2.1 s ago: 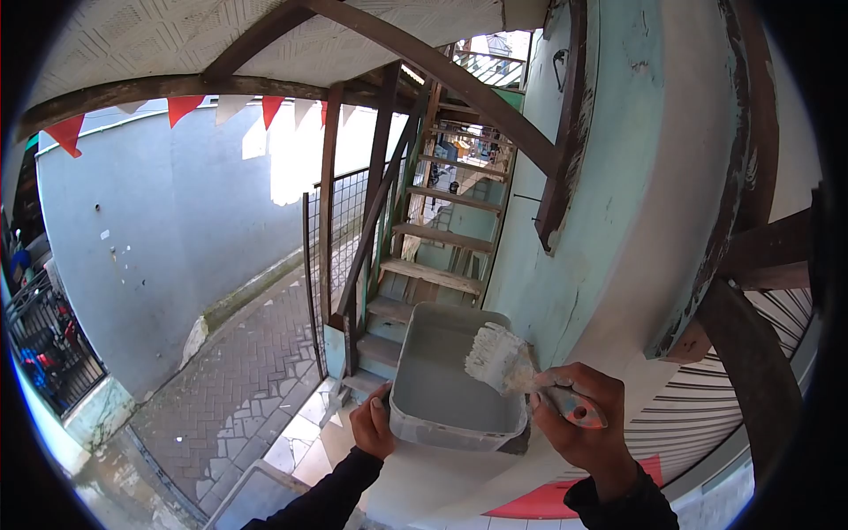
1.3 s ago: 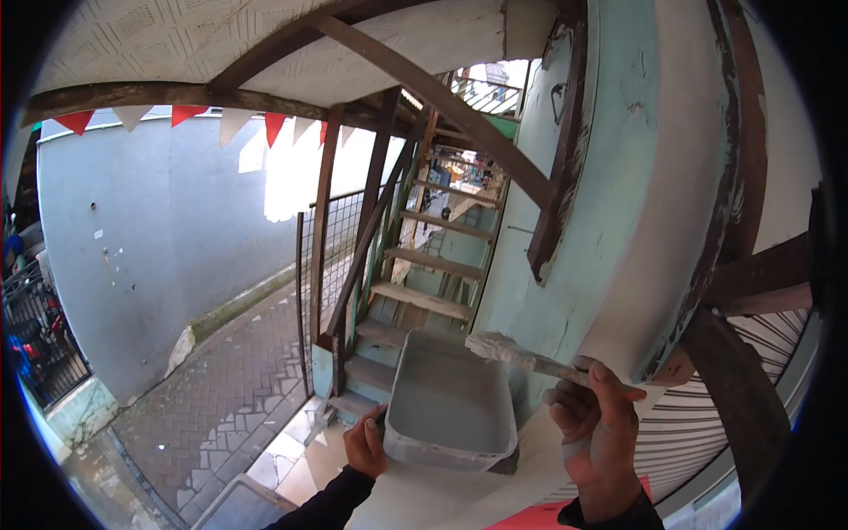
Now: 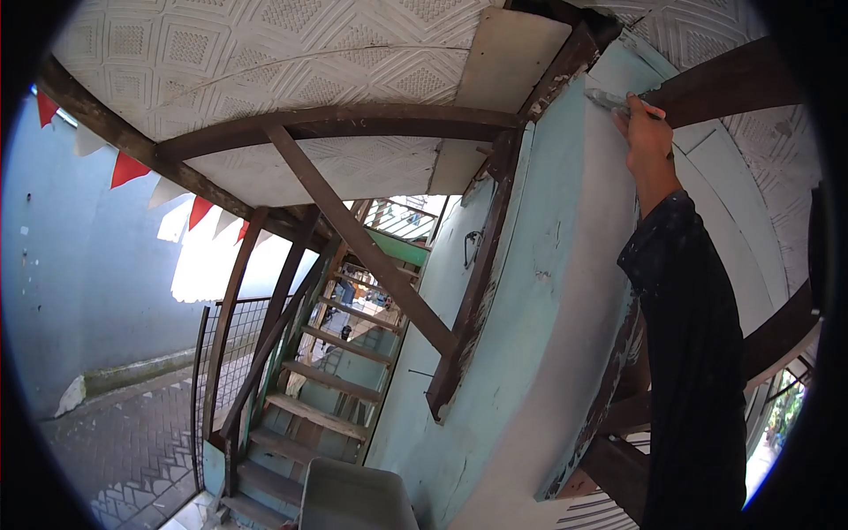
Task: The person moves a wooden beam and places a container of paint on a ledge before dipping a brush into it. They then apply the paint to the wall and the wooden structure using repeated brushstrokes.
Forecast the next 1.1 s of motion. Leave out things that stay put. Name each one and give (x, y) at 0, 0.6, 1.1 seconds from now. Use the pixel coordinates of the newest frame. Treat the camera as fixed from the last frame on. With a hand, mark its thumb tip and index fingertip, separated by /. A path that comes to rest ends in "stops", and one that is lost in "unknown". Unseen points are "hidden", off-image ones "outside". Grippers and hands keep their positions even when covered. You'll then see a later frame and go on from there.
paintbrush with orange and grey handle: (623, 105) (643, 164) (656, 129)
right hand: (627, 96)/(631, 107) (653, 142)/(655, 156) (650, 100)/(654, 110)

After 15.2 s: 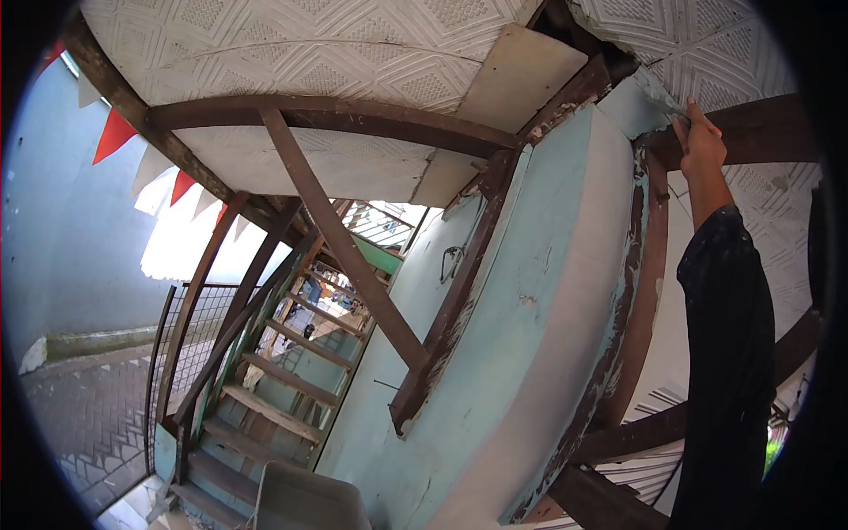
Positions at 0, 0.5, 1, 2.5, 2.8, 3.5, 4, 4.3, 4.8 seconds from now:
paintbrush with orange and grey handle: hidden hidden (619, 129) (616, 281) (628, 180) (635, 117) (639, 138) (641, 150) (644, 171)

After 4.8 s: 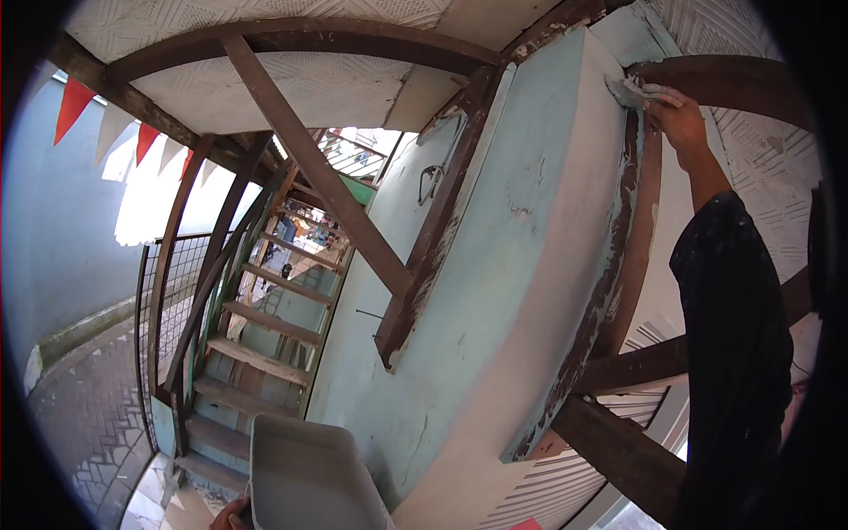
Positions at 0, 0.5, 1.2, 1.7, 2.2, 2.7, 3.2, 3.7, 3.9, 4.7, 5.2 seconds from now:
paintbrush with orange and grey handle: (641, 94) (637, 131) (660, 198) (615, 234) (659, 128) (620, 343) (660, 196) (583, 366) (629, 297) (610, 331) (560, 398)
right hand: (648, 104)/(647, 92) (644, 141)/(644, 125) (673, 188)/(674, 198) (627, 192)/(633, 209) (665, 108)/(672, 131) (624, 345)/(630, 356) (664, 196)/(662, 202) (582, 373)/(596, 362) (625, 311)/(633, 303) (615, 336)/(618, 345) (566, 389)/(579, 388)

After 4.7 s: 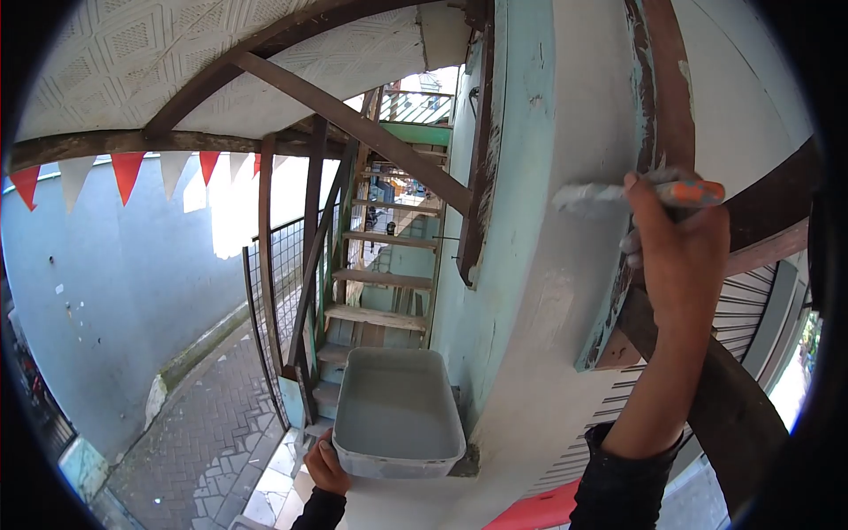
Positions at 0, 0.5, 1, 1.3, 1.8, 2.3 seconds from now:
paintbrush with orange and grey handle: (629, 195) (590, 280) (600, 249) (555, 411) (599, 330) (576, 391)
left hand: (324, 441)/(336, 434) (324, 441)/(336, 432) (324, 441)/(335, 432) (326, 443)/(333, 434) (327, 440)/(335, 431) (352, 432)/(347, 387)
right hand: (634, 199)/(646, 212) (591, 268)/(613, 269) (600, 271)/(615, 253) (553, 429)/(563, 419) (595, 346)/(611, 342) (572, 402)/(590, 394)

